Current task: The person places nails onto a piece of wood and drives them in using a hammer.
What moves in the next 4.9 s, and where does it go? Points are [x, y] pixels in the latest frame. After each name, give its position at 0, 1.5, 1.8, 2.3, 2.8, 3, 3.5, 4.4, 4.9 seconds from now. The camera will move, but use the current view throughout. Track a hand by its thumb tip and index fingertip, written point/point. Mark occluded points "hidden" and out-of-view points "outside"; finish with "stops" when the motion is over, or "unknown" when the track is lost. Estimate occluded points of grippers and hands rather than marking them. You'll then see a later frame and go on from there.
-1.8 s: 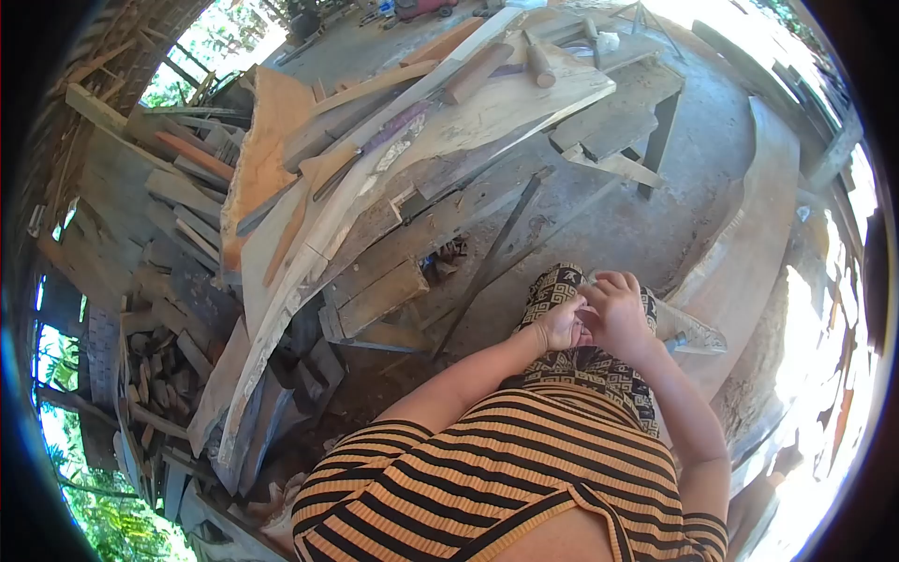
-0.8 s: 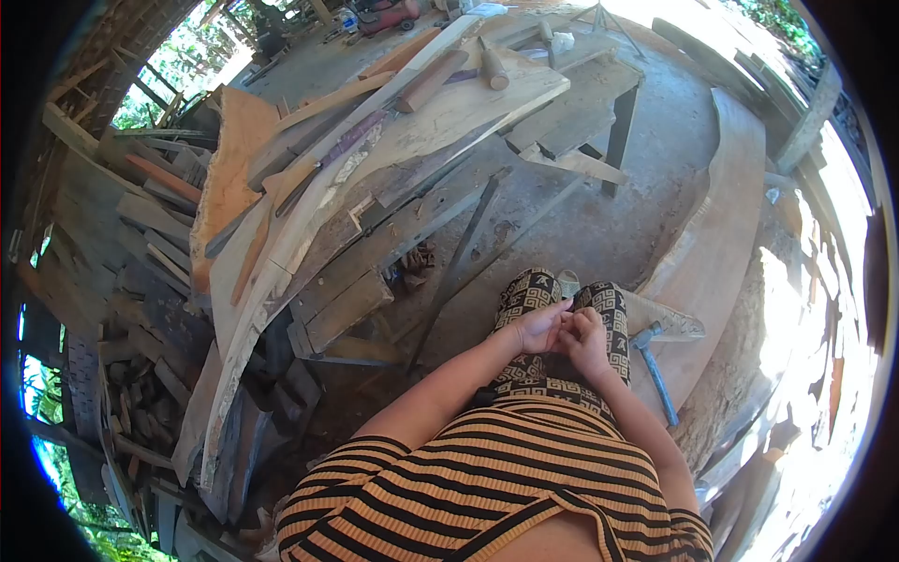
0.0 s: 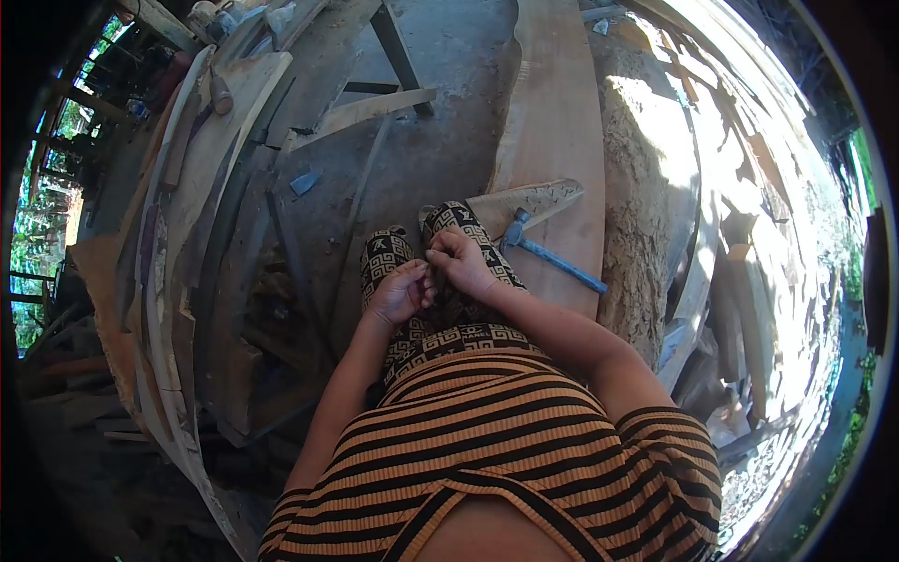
claw hammer with blue handle: [546, 254] [545, 251] [545, 252] [545, 251] [551, 184] [548, 188] [543, 189] [546, 179] [537, 186]
left hand: [422, 265]/[429, 266] [513, 190]/[511, 191] [516, 190]/[513, 190] [518, 190]/[516, 190] [517, 193]/[513, 191] [517, 196]/[514, 193] [515, 193]/[513, 188] [492, 189]/[498, 182] [484, 174]/[485, 178]
right hand: [429, 255]/[436, 256] [537, 263]/[540, 246] [536, 262]/[540, 247] [536, 258]/[542, 246] [548, 185]/[552, 197] [545, 189]/[549, 206] [542, 188]/[548, 206] [540, 176]/[540, 195] [534, 183]/[538, 202]

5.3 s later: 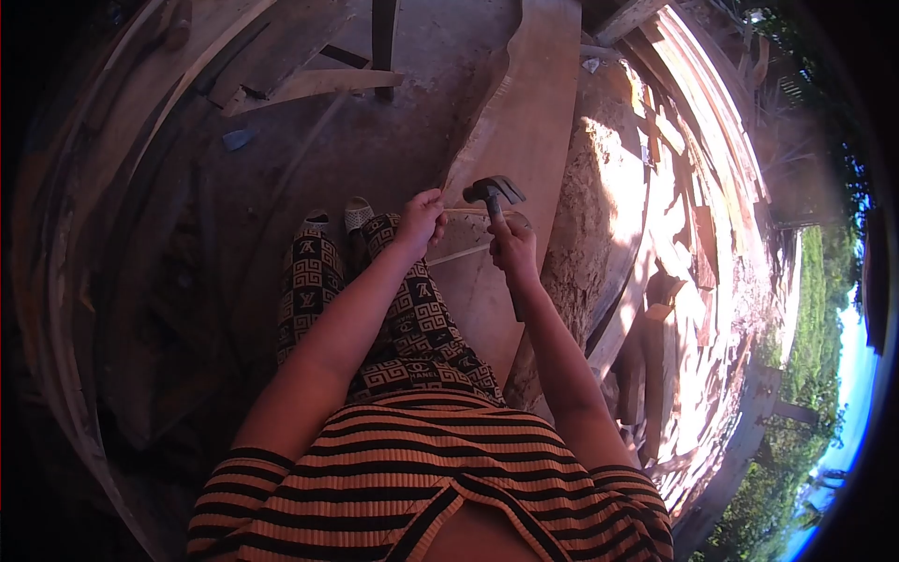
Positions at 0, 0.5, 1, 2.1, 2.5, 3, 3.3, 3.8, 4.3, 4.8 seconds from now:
claw hammer with blue handle: [497, 222] [498, 230] [518, 260] [514, 255] [495, 247] [501, 244] [503, 247] [491, 251] [498, 238] [492, 246]
left hand: [441, 201]/[444, 201] [453, 206]/[452, 208] [463, 227]/[463, 229] [460, 231]/[461, 228] [459, 237]/[457, 233] [459, 240]/[458, 234] [459, 240]/[459, 234] [456, 242]/[460, 237] [451, 236]/[460, 237] [448, 224]/[455, 232]
right hand: [492, 216]/[488, 236] [499, 224]/[495, 245] [518, 256]/[507, 269] [512, 252]/[507, 275] [493, 245]/[492, 267] [499, 245]/[493, 263] [501, 248]/[499, 268] [493, 249]/[492, 269] [495, 241]/[492, 262] [488, 248]/[487, 266]

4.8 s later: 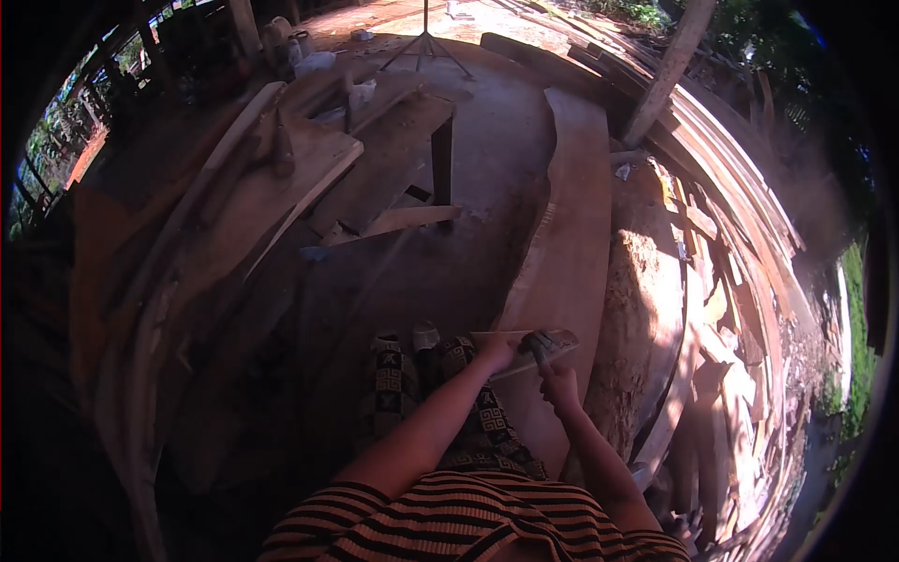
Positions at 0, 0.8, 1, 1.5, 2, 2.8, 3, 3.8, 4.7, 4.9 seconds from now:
claw hammer with blue handle: [544, 361] [524, 363] [513, 365] [529, 354] [536, 355] [557, 378] [539, 379] [554, 410] stops
left hand: [506, 345]/[513, 351] [511, 356]/[515, 348] [513, 353]/[517, 350] [520, 355]/[523, 358] [521, 355]/[522, 359] [514, 343]/[514, 344] [508, 340]/[508, 339] [517, 345]/[516, 345] [521, 358]/[521, 359] [521, 359]/[521, 362]
right hand: [540, 362]/[540, 378] [507, 367]/[515, 368] [503, 376]/[507, 371] [520, 365]/[521, 358] [526, 365]/[530, 359] [556, 382]/[553, 392] [542, 383]/[543, 398] [549, 416]/[551, 425] [548, 414]/[553, 419] [548, 414]/[553, 417]

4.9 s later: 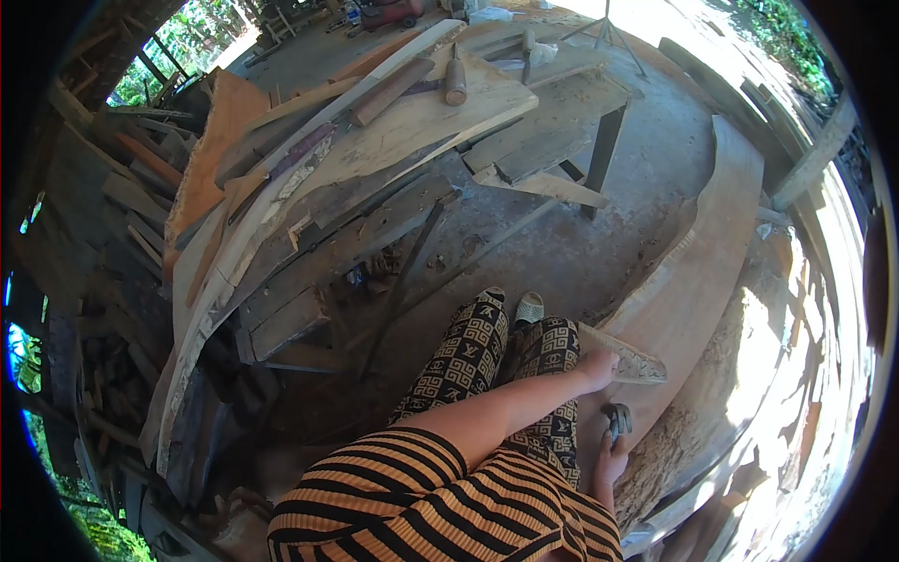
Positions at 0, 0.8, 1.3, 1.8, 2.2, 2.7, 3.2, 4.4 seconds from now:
claw hammer with blue handle: [615, 430] [617, 430] [615, 429] [615, 429] [617, 429] [616, 430] [617, 431] [636, 403]
right hand: [608, 433]/[610, 438] [610, 431]/[610, 440] [609, 431]/[611, 436] [609, 431]/[612, 438] [608, 432]/[612, 437] [608, 431]/[611, 441] [608, 433]/[612, 436] [636, 401]/[629, 409]

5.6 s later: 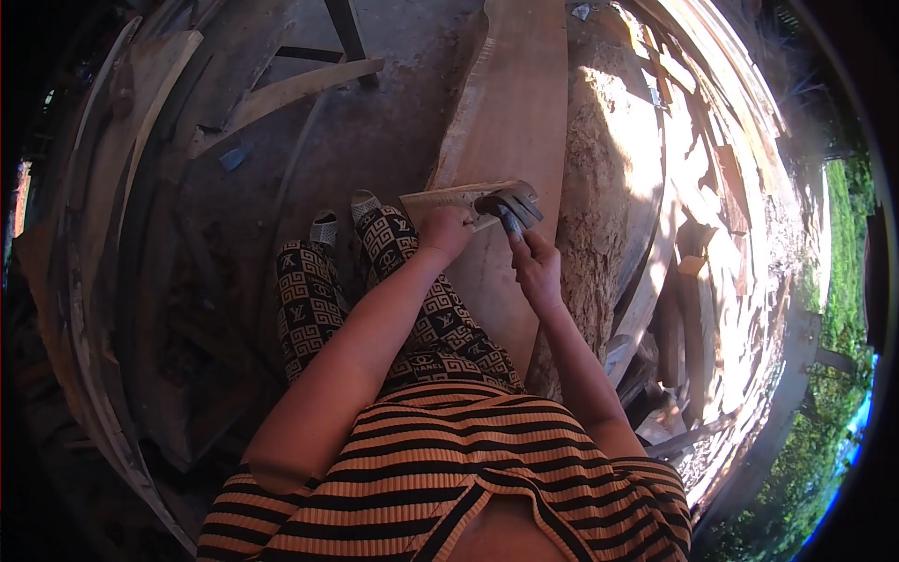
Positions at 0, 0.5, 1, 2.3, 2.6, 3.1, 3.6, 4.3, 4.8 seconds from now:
claw hammer with blue handle: [515, 233] [519, 228] [515, 234] [506, 233] [502, 237] [498, 235] [508, 231] [500, 229] [496, 233]
left hand: [468, 228]/[469, 223] [471, 228]/[470, 223] [461, 206]/[459, 206] [468, 223]/[465, 224] stops
right hand: [512, 235]/[511, 247] [516, 230]/[511, 240] [513, 235]/[510, 250] [502, 238]/[505, 248] stops

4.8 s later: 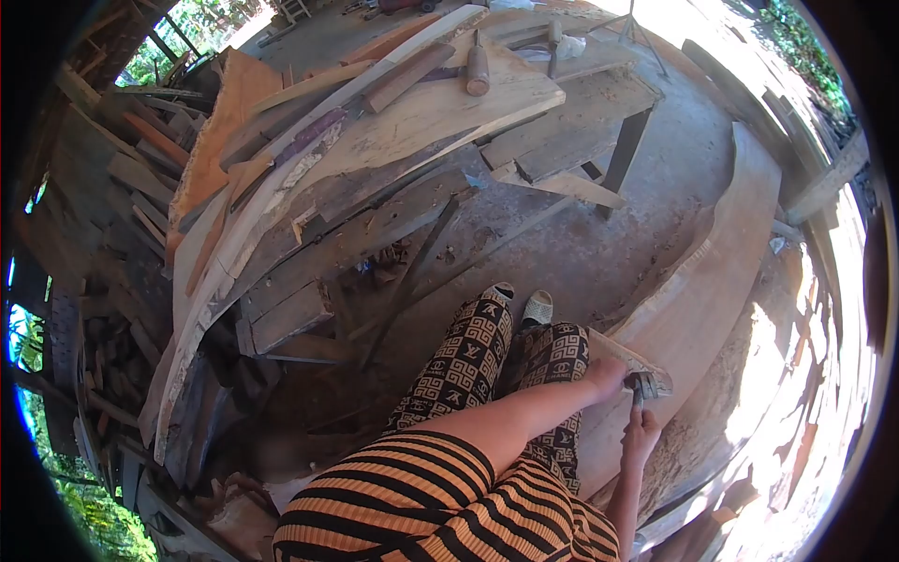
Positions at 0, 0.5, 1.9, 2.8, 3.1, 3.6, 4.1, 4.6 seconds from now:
claw hammer with blue handle: [638, 402] [639, 411] [620, 451] stops
right hand: [639, 403]/[631, 419] [638, 412]/[628, 426] [612, 453]/[626, 451] [610, 453]/[626, 451] [612, 452]/[627, 451] [612, 450]/[625, 453] stops

